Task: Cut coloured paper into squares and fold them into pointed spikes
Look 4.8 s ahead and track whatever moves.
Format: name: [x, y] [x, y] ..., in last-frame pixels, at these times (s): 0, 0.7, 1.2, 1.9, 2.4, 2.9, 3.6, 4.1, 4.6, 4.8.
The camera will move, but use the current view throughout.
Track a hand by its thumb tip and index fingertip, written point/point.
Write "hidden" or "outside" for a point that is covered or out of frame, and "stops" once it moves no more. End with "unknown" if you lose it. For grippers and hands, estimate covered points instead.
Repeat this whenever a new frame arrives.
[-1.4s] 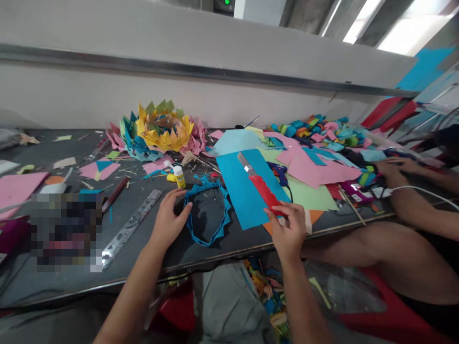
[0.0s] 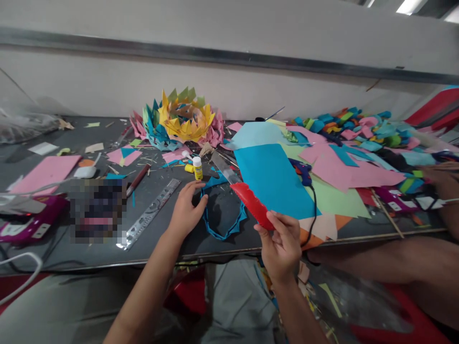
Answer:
red utility knife: [247, 198] [257, 200] [272, 190] [261, 207] [258, 218] [254, 222] [243, 230] [242, 235] [249, 232] [252, 235]
left hand: [206, 195]/[207, 186] [198, 197]/[204, 188] [192, 198]/[201, 186] [191, 198]/[201, 187] [191, 197]/[202, 187] [192, 197]/[202, 187] [214, 194]/[218, 191] [224, 199]/[228, 203] stops
right hand: [258, 225]/[269, 215] [282, 205]/[271, 204] [280, 203]/[270, 205] [257, 219]/[254, 203] [261, 217]/[249, 224] [256, 223]/[244, 225] [244, 237]/[233, 233] [240, 242]/[235, 234] [248, 242]/[240, 237] [252, 239]/[242, 239]

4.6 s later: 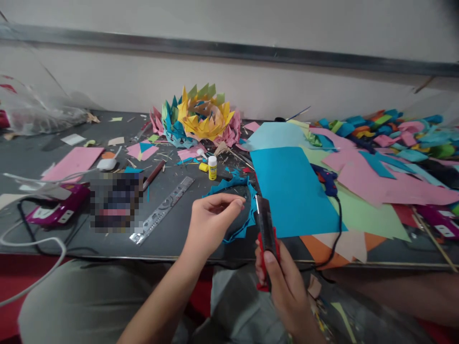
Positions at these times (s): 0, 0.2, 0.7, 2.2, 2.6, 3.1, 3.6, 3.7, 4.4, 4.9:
red utility knife: [265, 241] [269, 245] [277, 264] [270, 286] [261, 285] [264, 282] [266, 285] [269, 286] [294, 206] [281, 205]
left hand: [242, 201]/[246, 204] [244, 201]/[243, 206] [269, 219]/[271, 229] [243, 210]/[250, 203] [254, 223]/[262, 224] [245, 222]/[251, 233] [240, 221]/[245, 229] [230, 219]/[236, 230] [201, 201]/[198, 191] [197, 193]/[205, 190]
right hand: [264, 252]/[254, 245] [270, 250]/[257, 248] [279, 245]/[268, 281] [271, 266]/[258, 291] [263, 268]/[245, 272] [259, 264]/[247, 268] [263, 267]/[247, 270] [269, 265]/[251, 275] [290, 213]/[294, 201] [240, 212]/[246, 221]

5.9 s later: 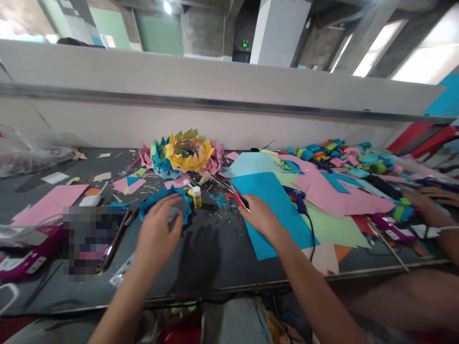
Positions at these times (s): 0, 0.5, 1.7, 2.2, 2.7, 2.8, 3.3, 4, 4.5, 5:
red utility knife: [237, 197] [223, 206] stops
bright blue paper sheet: [273, 212] [274, 211] [221, 243] [216, 249] stops
left hand: [180, 212]/[183, 202] [213, 237]/[221, 237] [189, 229]/[198, 223] [187, 237]/[198, 234] [216, 298]/[220, 248] [217, 293]/[220, 249] [216, 289]/[220, 249] [207, 262]/[216, 248] [199, 250]/[208, 242] [199, 249]/[208, 241]
right hand: [240, 207]/[239, 199] [254, 226]/[261, 209] [244, 217]/[242, 217] [246, 238]/[233, 242] [244, 279]/[225, 258] [246, 299]/[226, 259] [251, 291]/[231, 271] [252, 301]/[232, 271] unknown

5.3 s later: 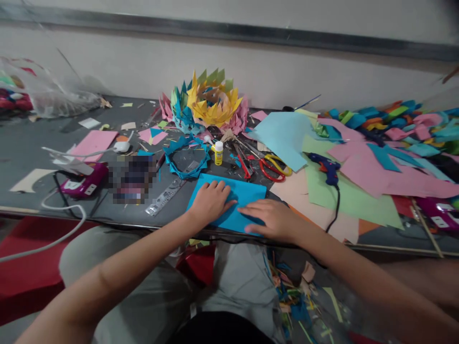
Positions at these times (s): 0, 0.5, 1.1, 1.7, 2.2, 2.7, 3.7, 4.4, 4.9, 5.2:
dark blue glue gun: [326, 166] [326, 166] [326, 166] [326, 166] [323, 161] [302, 108] [278, 127] stops
light green paper sheet: [349, 196] [349, 196] [349, 196] [349, 196] [349, 196] [349, 196] [349, 189] [354, 187] [443, 97] [333, 175]
left hand: [231, 201]/[222, 194] [230, 201]/[229, 179] [217, 199]/[204, 170] [199, 184]/[200, 177] [195, 185]/[199, 180] [195, 185]/[198, 181] [194, 184]/[197, 181] [192, 184]/[197, 180] [189, 183]/[195, 180] [215, 190]/[222, 184]
right hand: [242, 227]/[235, 207] [228, 192]/[232, 178] [250, 196]/[259, 184] [286, 185]/[283, 201] [319, 172]/[325, 170] [292, 130]/[298, 128] [306, 185]/[313, 177] [314, 179]/[318, 176] [434, 135]/[414, 139] [309, 186]/[299, 187]

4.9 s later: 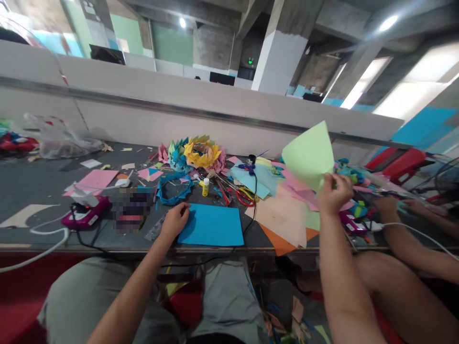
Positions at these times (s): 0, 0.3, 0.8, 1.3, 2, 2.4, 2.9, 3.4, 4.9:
light green paper sheet: [310, 158] [267, 189] [240, 208] [237, 208] [238, 214] [236, 214] [237, 212] [233, 215] [229, 205]
left hand: [188, 208]/[191, 207] [210, 208]/[213, 206] [226, 224]/[225, 229] [227, 229]/[223, 221] [224, 223]/[228, 227] [224, 223]/[227, 232] [223, 220]/[223, 232] [224, 225]/[222, 219] [221, 215]/[220, 220]
right hand: [318, 173]/[314, 176] [265, 201]/[262, 204] [224, 248]/[227, 231] [228, 248]/[229, 233] [229, 255]/[225, 244] [231, 257]/[225, 248] [232, 256]/[225, 252] [233, 230]/[230, 222] [223, 211]/[217, 209]

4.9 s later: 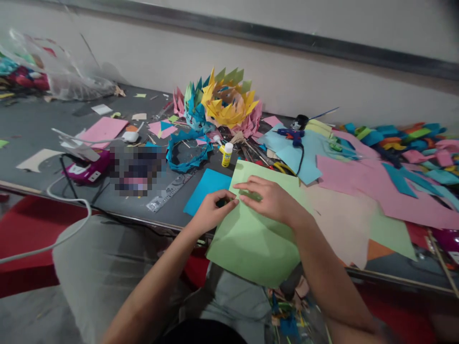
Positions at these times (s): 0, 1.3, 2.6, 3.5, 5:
light green paper sheet: [262, 224] [246, 212] [251, 202] stops
left hand: [239, 200]/[237, 205] [250, 177]/[251, 179] [243, 187]/[246, 190] [243, 185]/[244, 187] [235, 196]/[240, 199]
right hand: [243, 196]/[235, 191] [255, 178]/[253, 184] [250, 187]/[248, 193] [247, 184]/[245, 191] [247, 198]/[243, 202]

